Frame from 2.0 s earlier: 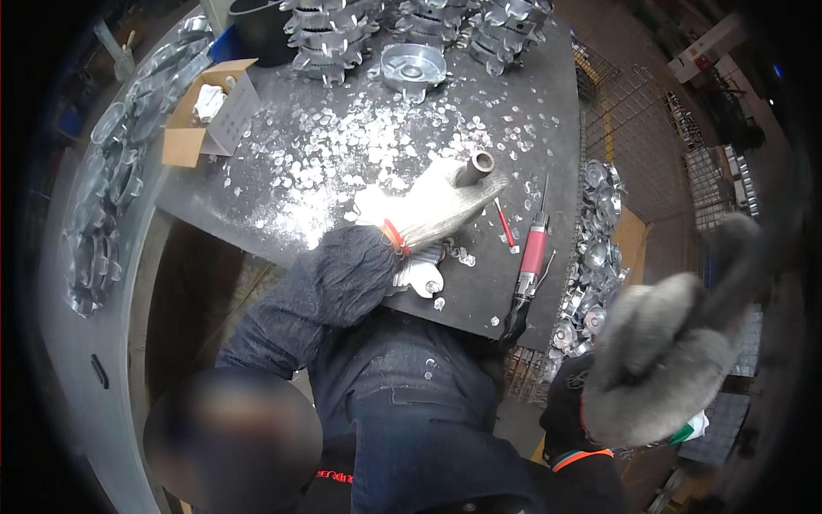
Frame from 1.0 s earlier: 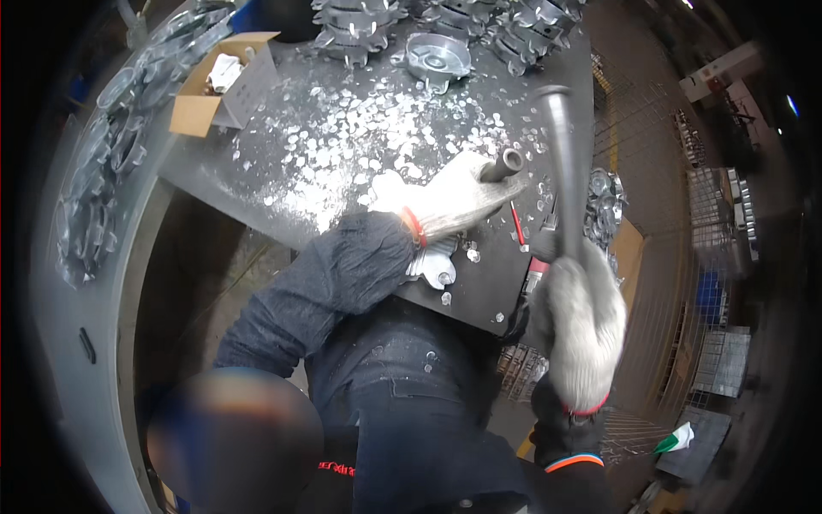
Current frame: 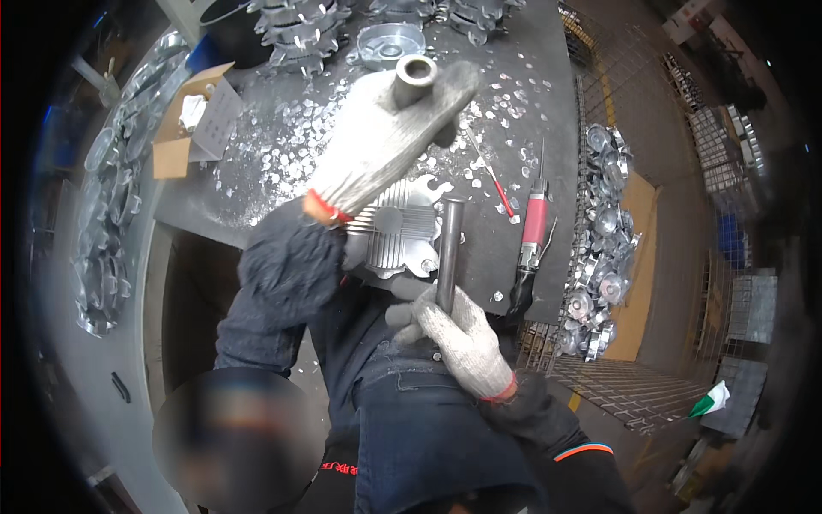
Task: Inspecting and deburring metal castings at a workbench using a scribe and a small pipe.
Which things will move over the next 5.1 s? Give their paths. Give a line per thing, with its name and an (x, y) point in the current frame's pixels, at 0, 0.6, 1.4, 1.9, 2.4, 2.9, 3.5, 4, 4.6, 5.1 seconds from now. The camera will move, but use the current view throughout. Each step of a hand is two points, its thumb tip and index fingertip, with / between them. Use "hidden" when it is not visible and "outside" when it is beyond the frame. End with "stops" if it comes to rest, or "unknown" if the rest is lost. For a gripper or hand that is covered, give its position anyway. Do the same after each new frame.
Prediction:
short hollow steel pipe: (412, 80) (272, 181) (409, 99) (453, 129) (460, 134) (457, 118) (313, 88) (291, 112) (331, 106) (366, 102)
steel rod with flared head: (448, 257) (461, 178) (495, 221) (566, 164) (512, 132) (443, 273) (426, 245) (370, 246) (376, 246) (379, 247)
left hand: (451, 96)/(449, 111) (296, 177)/(290, 185) (448, 96)/(448, 107) (487, 149)/(467, 169) (499, 141)/(476, 140) (499, 133)/(484, 147) (355, 66)/(357, 103) (332, 92)/(339, 115) (352, 53)/(373, 107) (405, 85)/(409, 116)
right hand: (425, 304)/(410, 299) (444, 221)/(436, 213) (463, 256)/(454, 256) (555, 238)/(530, 217) (518, 198)/(512, 198) (444, 325)/(445, 310) (430, 295)/(443, 273) (386, 289)/(404, 260) stops

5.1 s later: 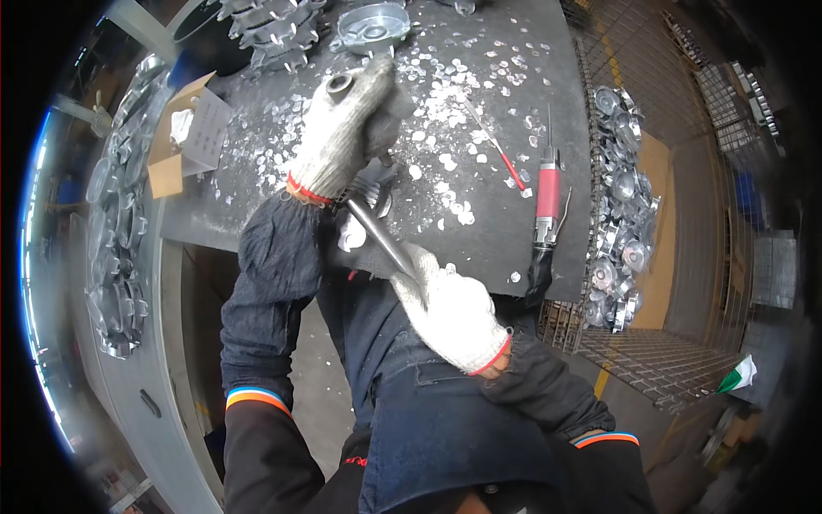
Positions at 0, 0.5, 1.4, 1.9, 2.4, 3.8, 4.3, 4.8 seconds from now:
short hollow steel pipe: (340, 89) (401, 111) (364, 79) (287, 134) (265, 152) (434, 183) (429, 180) (431, 175)
steel rod with flared head: (381, 238) (509, 160) (395, 289) (387, 281) (449, 230) (775, 322) (658, 147) (541, 166)
finned aluminium casting: (360, 197) (360, 197) (315, 187) (342, 185) (349, 194) stops
left hand: (379, 64)/(391, 96) (438, 126)/(432, 143) (399, 65)/(401, 65) (310, 129)/(318, 112) (296, 155)/(283, 152) (453, 207)/(439, 218) (465, 209)/(438, 226) (458, 213)/(444, 213)
right hand: (398, 283)/(416, 249) (504, 285)/(497, 241) (418, 332)/(424, 315) (409, 321)/(416, 305) (452, 276)/(447, 277) (669, 365)/(653, 336) (612, 331)/(592, 281) (542, 303)/(541, 258)

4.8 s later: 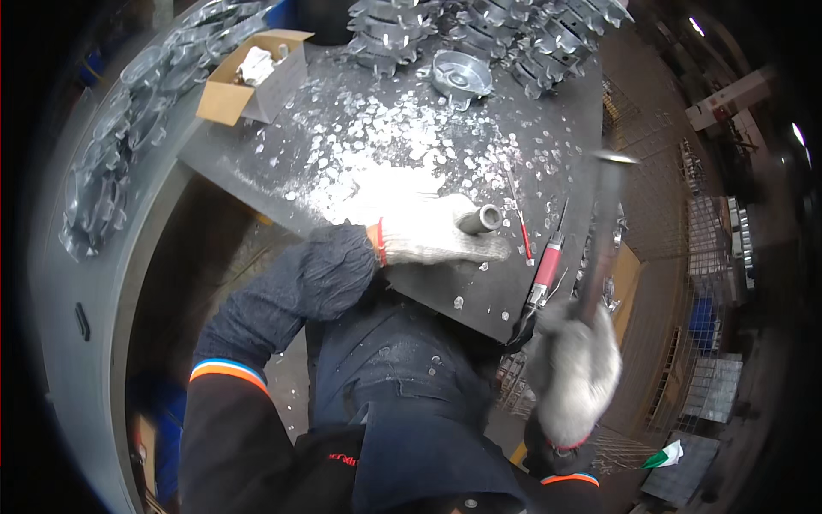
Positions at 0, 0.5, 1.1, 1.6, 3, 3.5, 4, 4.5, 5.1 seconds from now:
short hollow steel pipe: (480, 220) (475, 210) (450, 191) (354, 142) hidden (451, 228) stops
steel rod with flared head: (600, 244) (561, 243) (423, 277) (481, 264) (478, 250) stops
finned aluminium casting: (399, 203) (399, 203) (399, 203) (399, 203) (479, 67) (473, 60) stops
white knit glove with red cuff: hidden hidden hidden hidden hidden hidden (490, 349) (475, 357) (536, 315)
left hand: (504, 257)/(481, 254) (491, 239)/(468, 223) (459, 224)/(463, 187) (361, 152)/(358, 140) (403, 262)/(404, 218) (464, 205)/(465, 152) (521, 347)/(537, 316) (533, 321)/(532, 302) (454, 357)/(459, 275)
right hand: (567, 333)/(565, 305) (520, 325)/(517, 307) (422, 317)/(437, 314) (466, 307)/(495, 285) (505, 75)/(511, 87) (513, 260)/(509, 243) (584, 298)/(560, 292) (530, 313)/(515, 288) (644, 266)/(608, 266)

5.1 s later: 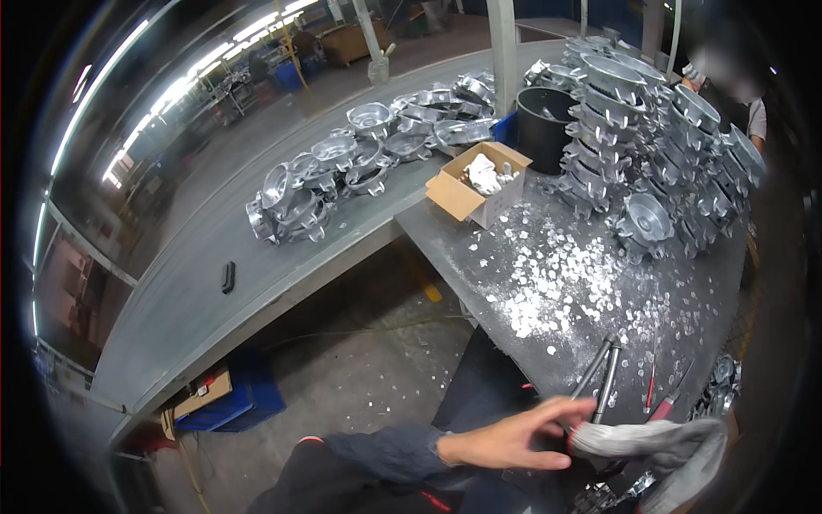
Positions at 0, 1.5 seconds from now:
white knit glove with red cuff: (636, 441) (549, 242)
left hand: (563, 462)/(593, 405) (603, 382)/(610, 373)
right hand: (724, 425)/(699, 424) (596, 408)/(596, 389)

